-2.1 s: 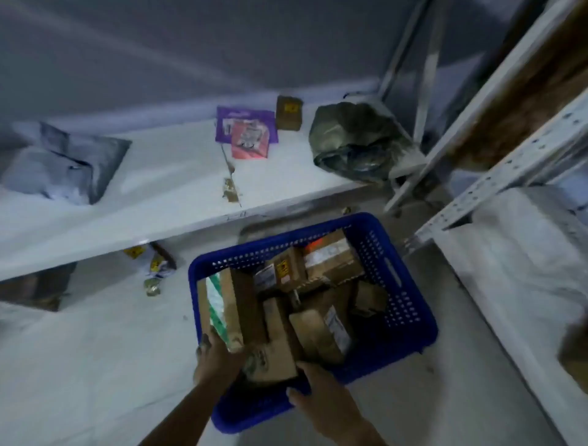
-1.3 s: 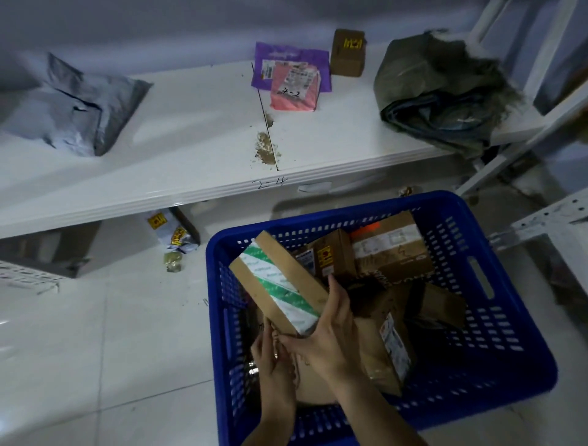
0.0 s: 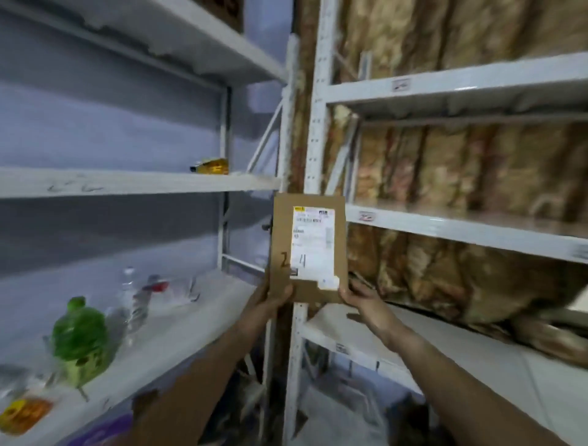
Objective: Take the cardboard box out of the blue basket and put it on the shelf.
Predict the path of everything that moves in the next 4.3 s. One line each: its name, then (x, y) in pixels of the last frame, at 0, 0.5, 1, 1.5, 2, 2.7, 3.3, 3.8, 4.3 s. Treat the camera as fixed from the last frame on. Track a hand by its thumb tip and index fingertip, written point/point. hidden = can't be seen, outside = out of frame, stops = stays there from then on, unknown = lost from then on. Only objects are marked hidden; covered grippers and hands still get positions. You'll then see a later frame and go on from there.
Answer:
cardboard box marked 2-4 with green-white tape: (309, 248) (487, 202) outside outside outside outside outside outside outside
left hand: (293, 287)/(290, 272) (491, 254)/(487, 241) outside unknown
right hand: (337, 287)/(330, 280) outside outside unknown

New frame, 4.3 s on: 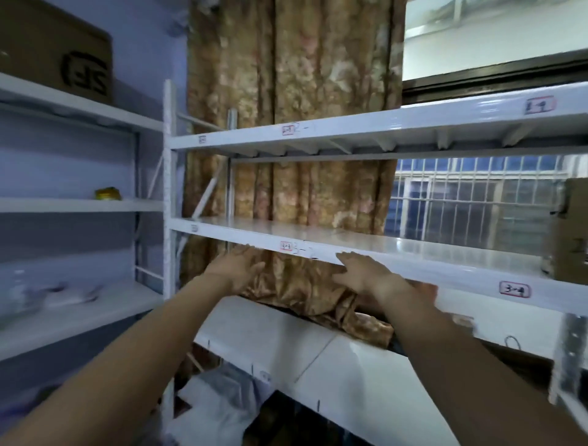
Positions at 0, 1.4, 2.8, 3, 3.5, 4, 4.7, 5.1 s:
large cardboard box with green logo marked 3-2: hidden outside outside outside outside outside (1, 427) (25, 375)
left hand: (263, 262)/(257, 245) (3, 412)/outside outside outside outside outside unknown
right hand: (331, 273)/(337, 255) (64, 403)/(73, 396) outside outside outside outside (20, 432)/(54, 417) unknown

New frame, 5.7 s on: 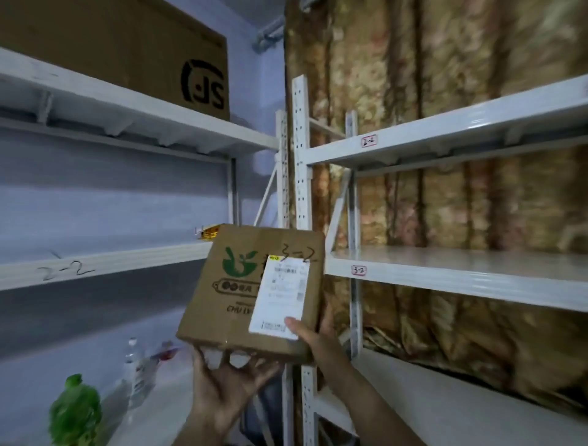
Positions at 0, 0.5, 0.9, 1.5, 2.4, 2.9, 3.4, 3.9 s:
large cardboard box with green logo marked 3-2: (282, 402) (371, 237) (449, 254) (466, 210) (363, 216) (353, 222) (337, 225) (340, 226)

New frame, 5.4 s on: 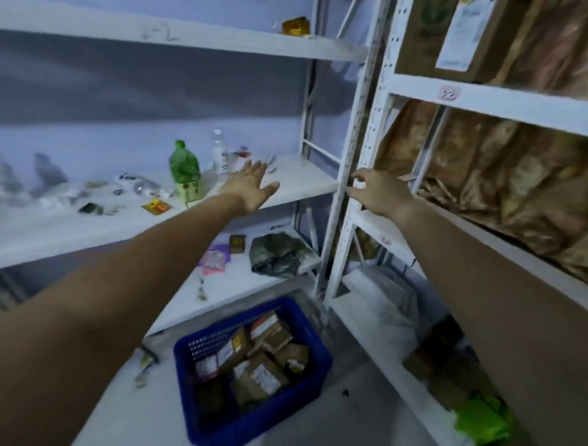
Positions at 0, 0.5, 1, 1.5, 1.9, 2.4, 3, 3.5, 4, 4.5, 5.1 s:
small cardboard box marked 3-3: (262, 377) (262, 377) (262, 377) (261, 379) (256, 374) (258, 301) (358, 102) outside hidden hidden hidden
left hand: (277, 182)/(263, 162) (212, 273)/(203, 262) (236, 368)/(227, 364) (263, 393)/(256, 394) (253, 386)/(245, 384) (249, 315)/(244, 306) (325, 139)/(326, 118) outside unknown
right hand: (346, 187)/(350, 176) (262, 275)/(266, 274) (273, 358)/(275, 353) (274, 382)/(284, 367) (270, 383)/(272, 381) (272, 318)/(272, 313) (380, 152)/(388, 150) outside unknown

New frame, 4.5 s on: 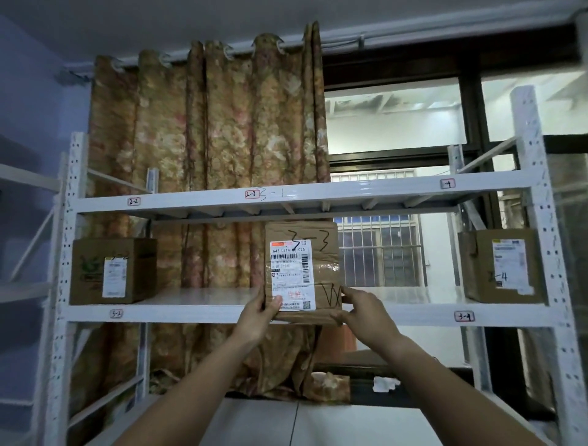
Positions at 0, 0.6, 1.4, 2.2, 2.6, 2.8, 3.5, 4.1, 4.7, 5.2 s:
small cardboard box marked 3-3: (303, 271) (268, 253) (268, 272) stops
left hand: (281, 296)/(280, 286) (252, 273)/(253, 265) (258, 288)/(259, 285) (244, 284)/(237, 281) (175, 287)/(156, 272) (101, 327)/(75, 311) outside outside outside outside
right hand: (331, 310)/(327, 290) (293, 282)/(293, 261) (283, 295)/(284, 282) (278, 279)/(288, 268) (216, 270)/(217, 254) (159, 322)/(158, 305) outside outside outside outside

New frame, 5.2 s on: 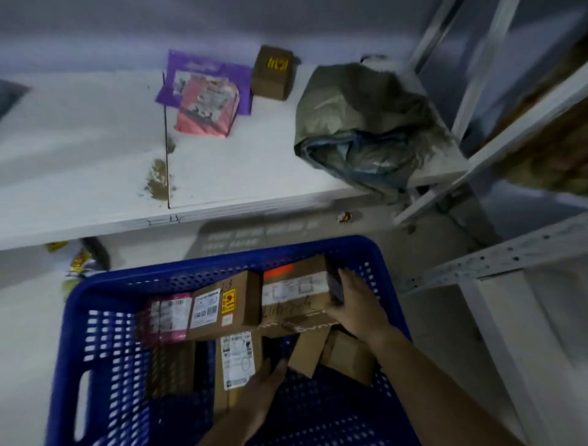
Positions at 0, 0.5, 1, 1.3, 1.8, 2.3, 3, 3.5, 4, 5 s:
cardboard box with orange panel marked 3-4: (298, 294) (299, 340) (336, 343) (468, 232) hidden hidden hidden hidden hidden hidden
right hand: (322, 302)/(341, 264) (304, 311)/(312, 318) (395, 342)/(384, 353) outside unknown

